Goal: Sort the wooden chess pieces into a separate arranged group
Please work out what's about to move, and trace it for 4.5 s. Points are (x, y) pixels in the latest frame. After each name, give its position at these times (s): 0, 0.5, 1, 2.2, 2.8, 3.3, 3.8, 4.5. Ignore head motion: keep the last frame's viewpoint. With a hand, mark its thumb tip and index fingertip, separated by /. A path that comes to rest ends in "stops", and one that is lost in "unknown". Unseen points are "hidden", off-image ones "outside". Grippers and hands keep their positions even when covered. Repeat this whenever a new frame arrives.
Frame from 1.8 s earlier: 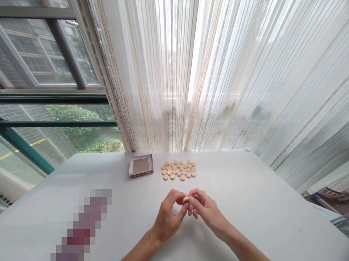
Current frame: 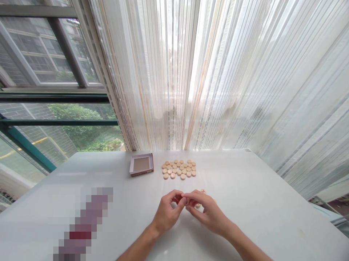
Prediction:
round wooden chess piece with red character: (185, 199) (187, 196) (210, 179) (199, 211) (200, 216) stops
left hand: (187, 199)/(188, 198) (188, 199)/(188, 195) (186, 199)/(188, 199) (186, 201)/(190, 201) (197, 223)/(206, 221) (198, 218)/(204, 218) (199, 217)/(204, 215) (198, 216)/(204, 214)
right hand: (189, 206)/(183, 198) (190, 199)/(186, 195) (212, 178)/(213, 176) (202, 213)/(201, 215) (205, 192)/(202, 194) (202, 200)/(200, 205) (213, 211)/(218, 212) (213, 208)/(207, 206)

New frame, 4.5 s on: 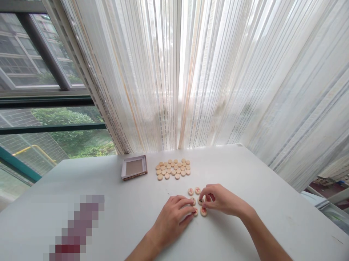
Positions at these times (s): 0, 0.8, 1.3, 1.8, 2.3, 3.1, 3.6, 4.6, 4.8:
left hand: (193, 215)/(199, 212) (192, 215)/(198, 212) (191, 216)/(198, 212) (193, 214)/(196, 193) (192, 216)/(197, 203) (191, 216)/(198, 204) (192, 220)/(198, 214) (192, 221)/(199, 215) (191, 220)/(199, 209)
right hand: (207, 205)/(202, 203) (207, 196)/(205, 194) (209, 196)/(207, 195) (205, 192)/(197, 192) (203, 197)/(199, 193) (206, 196)/(202, 190) (209, 196)/(208, 191) (208, 208)/(214, 198) (207, 206)/(214, 197)

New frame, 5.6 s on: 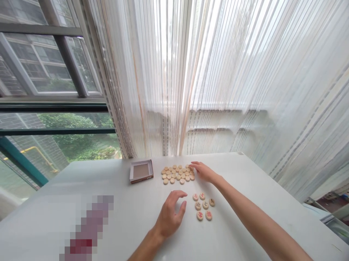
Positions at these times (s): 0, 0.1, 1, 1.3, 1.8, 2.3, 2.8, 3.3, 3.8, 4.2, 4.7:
round wooden chess piece with red character: (191, 167) (192, 167) (188, 198) (188, 202) (188, 199) (187, 198) (188, 204) stops
left hand: (184, 202)/(188, 196) (183, 201)/(186, 195) (188, 204)/(189, 200) (191, 208)/(190, 202) (188, 205)/(189, 199) (186, 203)/(187, 197) (189, 211)/(191, 205) (186, 204)/(186, 201) (185, 201)/(186, 203) (186, 206)/(187, 201) (188, 208)/(188, 203)
right hand: (197, 170)/(188, 166) (197, 172)/(190, 168) (189, 195)/(188, 201) (189, 198)/(190, 204) (190, 198)/(189, 201) (190, 201)/(188, 199) (188, 204)/(190, 207) (189, 206)/(186, 202) (188, 210)/(186, 205) (190, 203)/(187, 203) (190, 202)/(188, 203)

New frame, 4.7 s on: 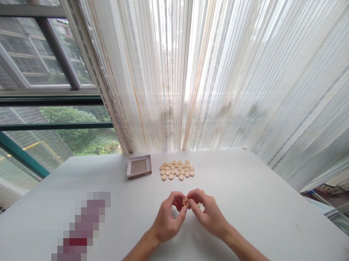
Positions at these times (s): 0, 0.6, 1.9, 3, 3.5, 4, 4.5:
round wooden chess piece with red character: (185, 202) (185, 204) (187, 200) (206, 179) (194, 183) stops
left hand: (187, 207)/(187, 201) (185, 200)/(185, 202) (184, 201)/(186, 196) (185, 205)/(189, 204) (185, 204)/(188, 204) (185, 203)/(188, 203) (182, 194)/(187, 191)
right hand: (189, 200)/(187, 201) (188, 209)/(184, 204) (191, 201)/(187, 200) (206, 177)/(204, 177) (194, 181)/(195, 182) (197, 175)/(196, 179) (213, 168)/(212, 170)

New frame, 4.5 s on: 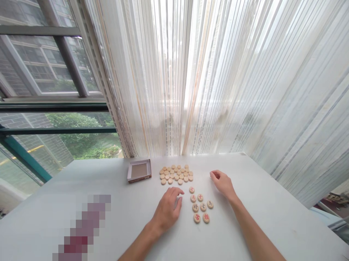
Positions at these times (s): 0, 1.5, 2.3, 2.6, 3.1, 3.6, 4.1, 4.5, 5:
round wooden chess piece with red character: (191, 178) hidden hidden hidden (181, 168) (181, 188) (184, 200) (187, 193) (191, 190)
left hand: (181, 197)/(185, 194) (193, 179)/(196, 171) (190, 175)/(191, 174) (192, 177)/(192, 175) (183, 162)/(188, 164) (178, 187)/(181, 184) (186, 200)/(185, 199) (184, 199)/(186, 195) (182, 195)/(183, 193)
right hand: (211, 172)/(210, 174) (213, 170)/(211, 173) (213, 170)/(211, 173) (213, 170)/(211, 174) (213, 169)/(211, 173) (195, 190)/(191, 185) (186, 206)/(184, 202) (193, 197)/(187, 194) (196, 190)/(189, 187)

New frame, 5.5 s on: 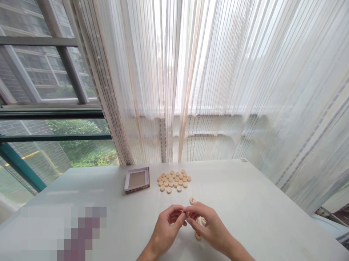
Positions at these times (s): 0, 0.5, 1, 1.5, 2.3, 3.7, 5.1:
round wooden chess piece with red character: (185, 213) (187, 214) (188, 217) (209, 192) (206, 228) (202, 250) (203, 251)
left hand: (187, 213)/(188, 212) (189, 216)/(190, 211) (192, 221)/(191, 214) (193, 242)/(203, 233) (191, 231)/(194, 221) (188, 225)/(193, 217) (196, 240)/(201, 240)
right hand: (189, 219)/(183, 212) (191, 215)/(188, 214) (190, 215)/(189, 217) (208, 194)/(207, 190) (206, 228)/(206, 224) (203, 244)/(205, 254) (213, 237)/(210, 235)

